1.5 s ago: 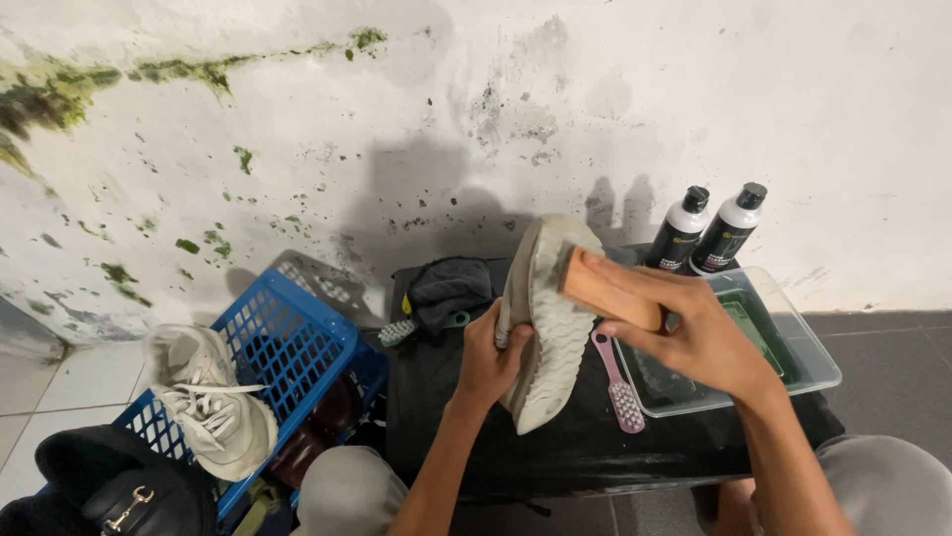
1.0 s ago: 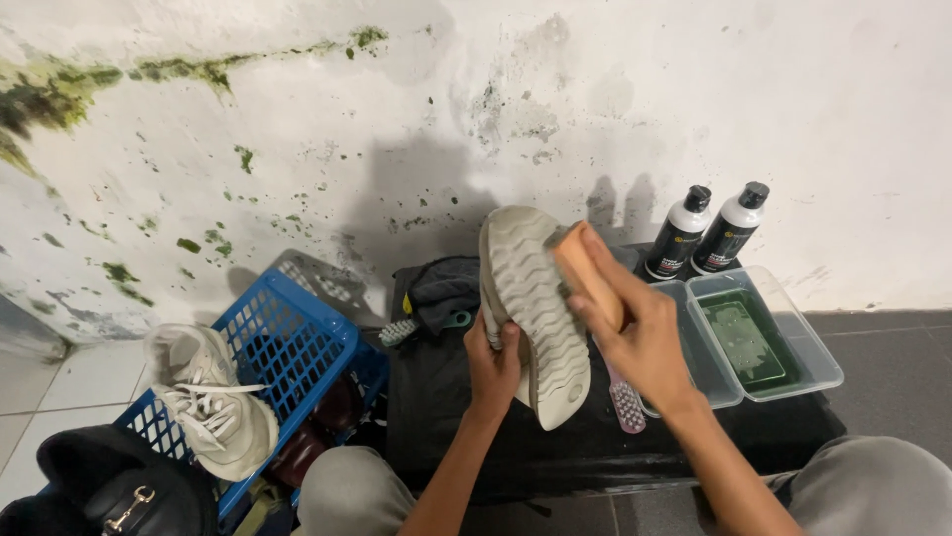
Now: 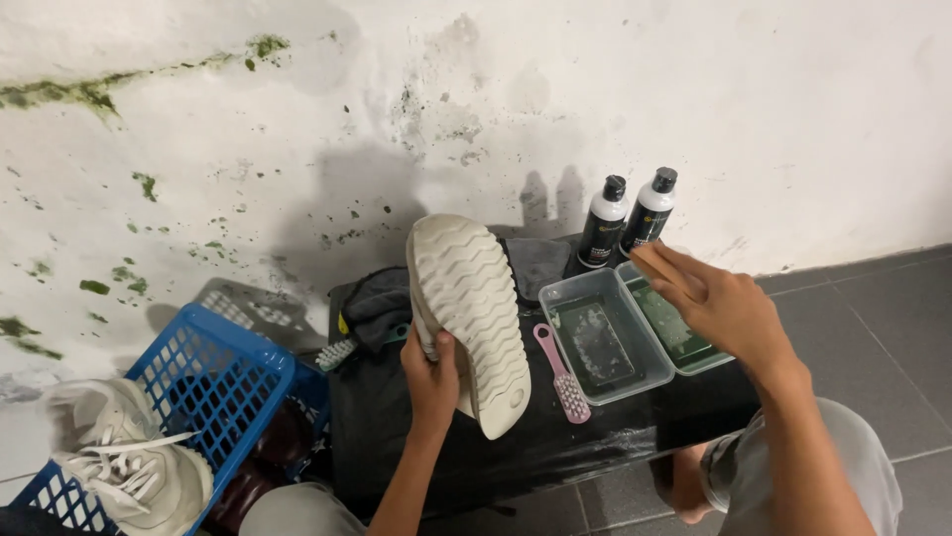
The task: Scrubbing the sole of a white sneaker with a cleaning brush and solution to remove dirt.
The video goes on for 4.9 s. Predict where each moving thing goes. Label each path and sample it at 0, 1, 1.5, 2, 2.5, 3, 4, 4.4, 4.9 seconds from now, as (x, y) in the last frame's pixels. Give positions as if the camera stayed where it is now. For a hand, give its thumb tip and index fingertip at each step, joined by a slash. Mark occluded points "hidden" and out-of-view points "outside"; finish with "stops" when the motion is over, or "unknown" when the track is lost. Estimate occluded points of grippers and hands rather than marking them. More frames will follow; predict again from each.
white sneaker with zigzag sole: (470, 320) (472, 322) (472, 322) (464, 316) (396, 315) (384, 313) stops
wooden cleaning brush: (668, 275) (665, 298) (670, 295) (678, 273) (514, 366) (509, 364) (519, 361) (508, 396) (515, 354)
left hand: (448, 334)/(444, 310) (453, 331)/(444, 302) (456, 331)/(446, 303) (443, 328)/(440, 306) (355, 325)/(370, 295) (343, 324)/(353, 299) (341, 327)/(352, 304) (350, 324)/(360, 300) (341, 304)/(339, 297)
right hand: (653, 282)/(662, 251) (651, 304)/(668, 291) (650, 299)/(674, 285) (668, 278)/(678, 251) (520, 403)/(492, 337) (516, 401)/(508, 349) (520, 392)/(521, 348) (511, 424)/(491, 379) (501, 381)/(511, 356)

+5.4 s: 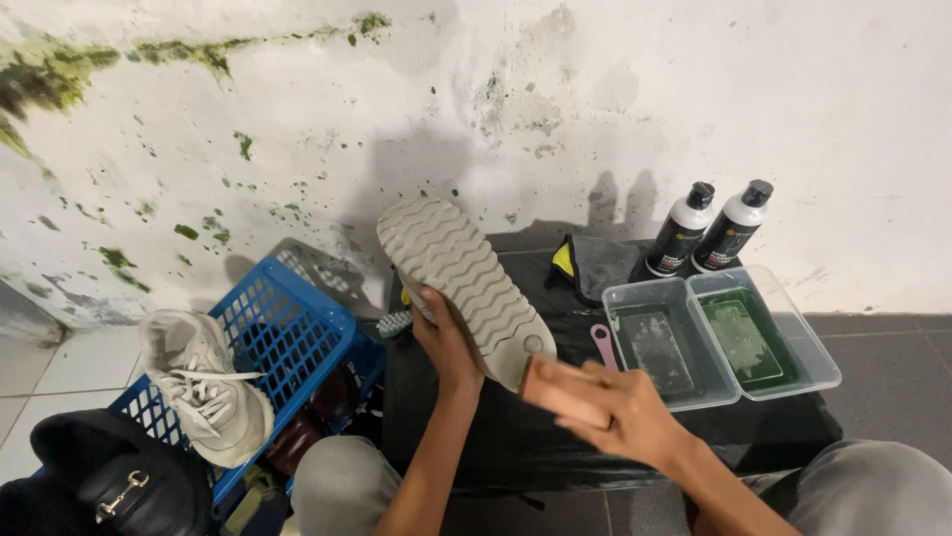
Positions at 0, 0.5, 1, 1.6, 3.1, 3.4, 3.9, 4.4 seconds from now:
white sneaker with zigzag sole: (466, 289) (470, 292) (471, 290) (471, 288) (476, 287) (480, 289) (489, 292) (501, 295)
wooden cleaning brush: (567, 393) (586, 345) (564, 390) (571, 380) (576, 333) (564, 359) (573, 342) (573, 359)
left hand: (427, 296)/(435, 271) (431, 296)/(441, 269) (436, 301)/(439, 274) (446, 304)/(437, 272) (461, 310)/(453, 279) (463, 310)/(460, 282) (471, 309)/(469, 284) (486, 313)/(481, 281)
right hand: (558, 418)/(543, 361) (580, 375)/(576, 331) (556, 416)/(539, 358) (570, 412)/(554, 354) (569, 357)/(571, 300) (557, 384)/(556, 334) (564, 370)/(569, 310) (563, 385)/(566, 332)

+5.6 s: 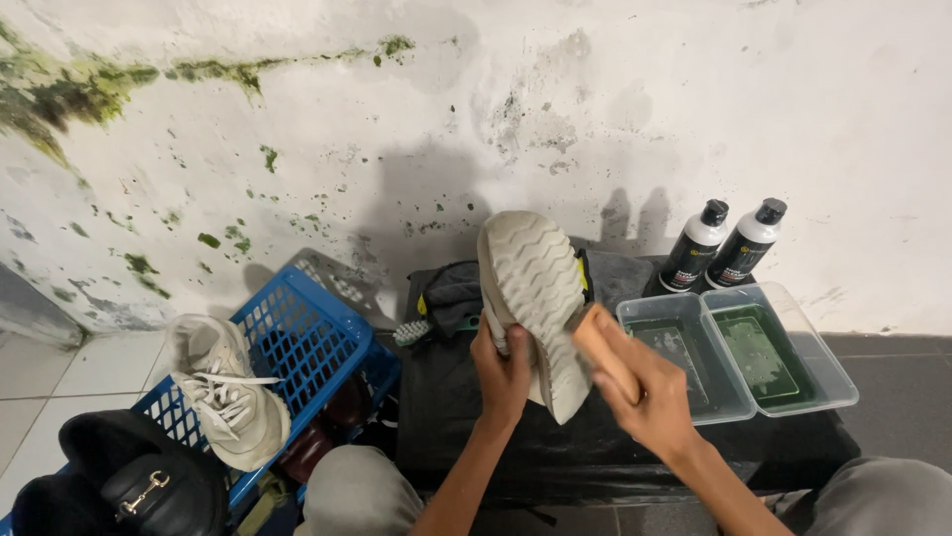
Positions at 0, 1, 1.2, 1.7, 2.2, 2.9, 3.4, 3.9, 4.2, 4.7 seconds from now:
white sneaker with zigzag sole: (535, 310) (547, 322) (552, 325) (551, 315) (555, 316) (553, 317) (566, 313) (568, 314) (574, 319) (570, 312)
wooden cleaning brush: (607, 353) (605, 344) (613, 329) (608, 328) (609, 332) (608, 323) (632, 307) (612, 353) (632, 322) (634, 309)
left hand: (522, 326)/(520, 307) (523, 317)/(517, 293) (530, 324)/(529, 309) (539, 318)/(538, 327) (554, 330)/(545, 337) (549, 337)/(543, 331) (565, 331)/(555, 326) (567, 340)/(556, 342) (574, 354)/(556, 347) (589, 357)/(555, 282)
right hand: (593, 375)/(606, 318) (592, 359)/(602, 311) (597, 344)/(609, 303) (599, 348)/(607, 305) (597, 349)/(605, 308) (592, 340)/(607, 299) (617, 325)/(637, 274) (590, 378)/(617, 321) (617, 341)/(646, 286) (624, 331)/(639, 273)

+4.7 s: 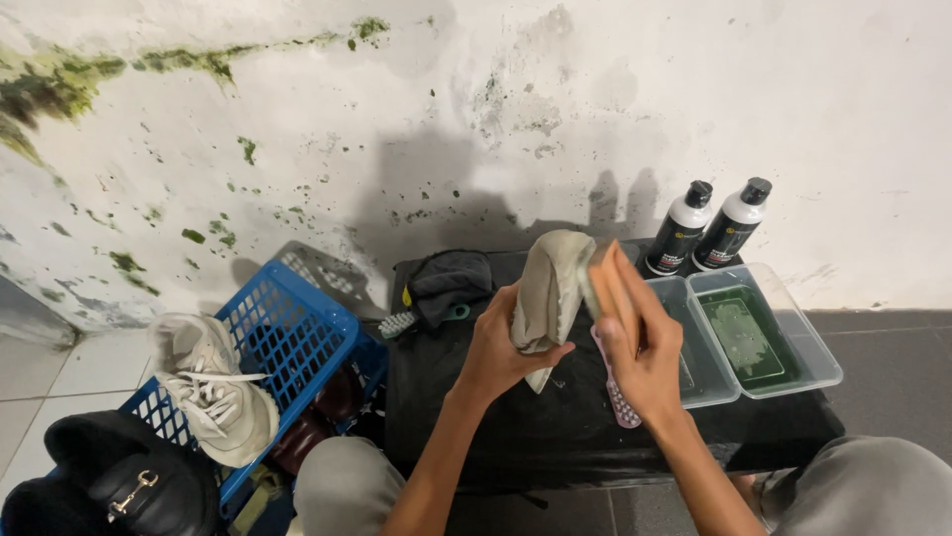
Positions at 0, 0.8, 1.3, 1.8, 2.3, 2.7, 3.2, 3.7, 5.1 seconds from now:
wooden cleaning brush: (611, 296) (612, 247) (605, 257) (623, 296) (624, 289) (635, 293) (629, 281) (632, 266) (632, 274)
left hand: (570, 346)/(535, 271) (569, 345)/(549, 303) (566, 354)/(549, 316) (566, 352)/(551, 310) (569, 357)/(555, 313) (569, 358)/(554, 318) (567, 357)/(550, 313) (568, 352)/(549, 311) (566, 348)/(547, 305)
right hand: (602, 319)/(616, 259) (604, 273)/(594, 221) (599, 281)/(596, 242) (619, 343)/(596, 271) (619, 335)/(610, 276) (627, 325)/(611, 263) (622, 327)/(606, 255) (623, 298)/(631, 220) (618, 293)/(624, 225)

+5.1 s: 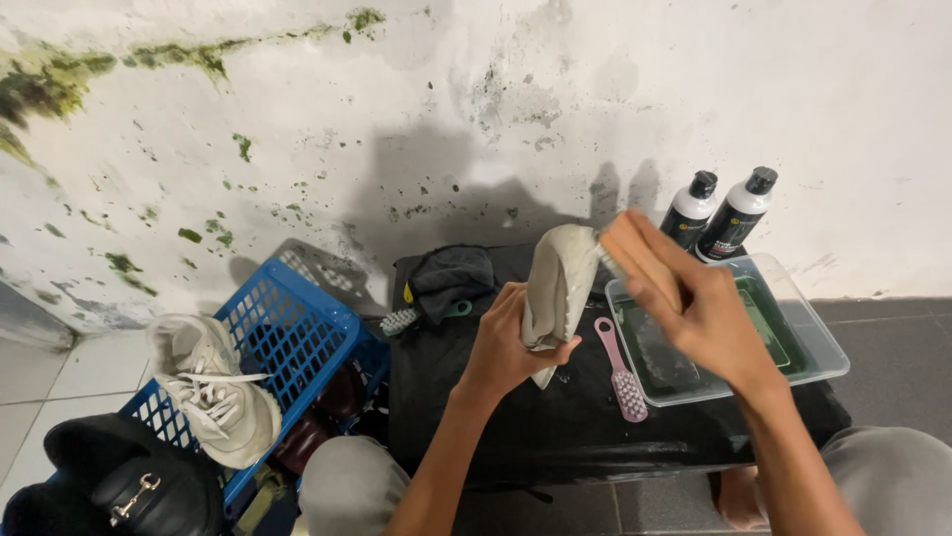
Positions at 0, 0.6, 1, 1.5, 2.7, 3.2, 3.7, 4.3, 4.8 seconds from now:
wooden cleaning brush: (641, 265) (626, 292) (631, 272) (617, 295) (620, 292) (596, 349) (613, 298) (612, 307) (602, 316)
right hand: (627, 285)/(633, 214) (616, 328)/(606, 241) (616, 296)/(620, 222) (604, 318)/(625, 236) (617, 316)/(625, 243) (585, 374)/(584, 310) (610, 317)/(617, 251) (602, 330)/(616, 259) (597, 340)/(607, 272)

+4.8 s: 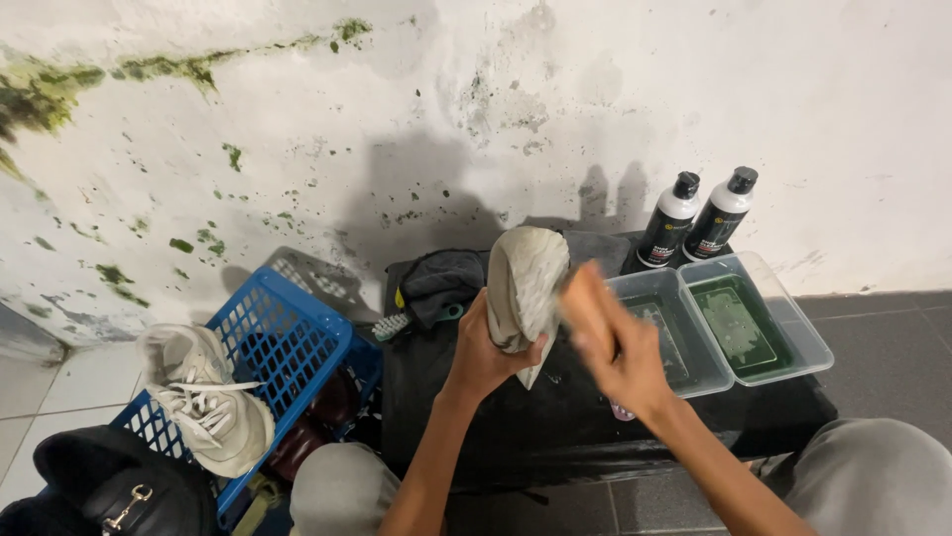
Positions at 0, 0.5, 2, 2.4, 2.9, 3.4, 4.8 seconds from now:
wooden cleaning brush: (586, 313) (579, 326) (578, 351) (573, 342) (584, 316) (589, 299) (581, 301)
left hand: (549, 333)/(526, 294) (547, 330)/(522, 276) (554, 340)/(528, 288) (544, 342)/(517, 279) (542, 338)/(510, 267) (542, 337)/(510, 264) (529, 330)/(493, 253)
right hand: (581, 336)/(590, 269) (573, 355)/(569, 287) (571, 377)/(561, 319) (564, 371)/(559, 314) (578, 341)/(578, 280) (588, 319)/(594, 255) (579, 322)/(581, 262)

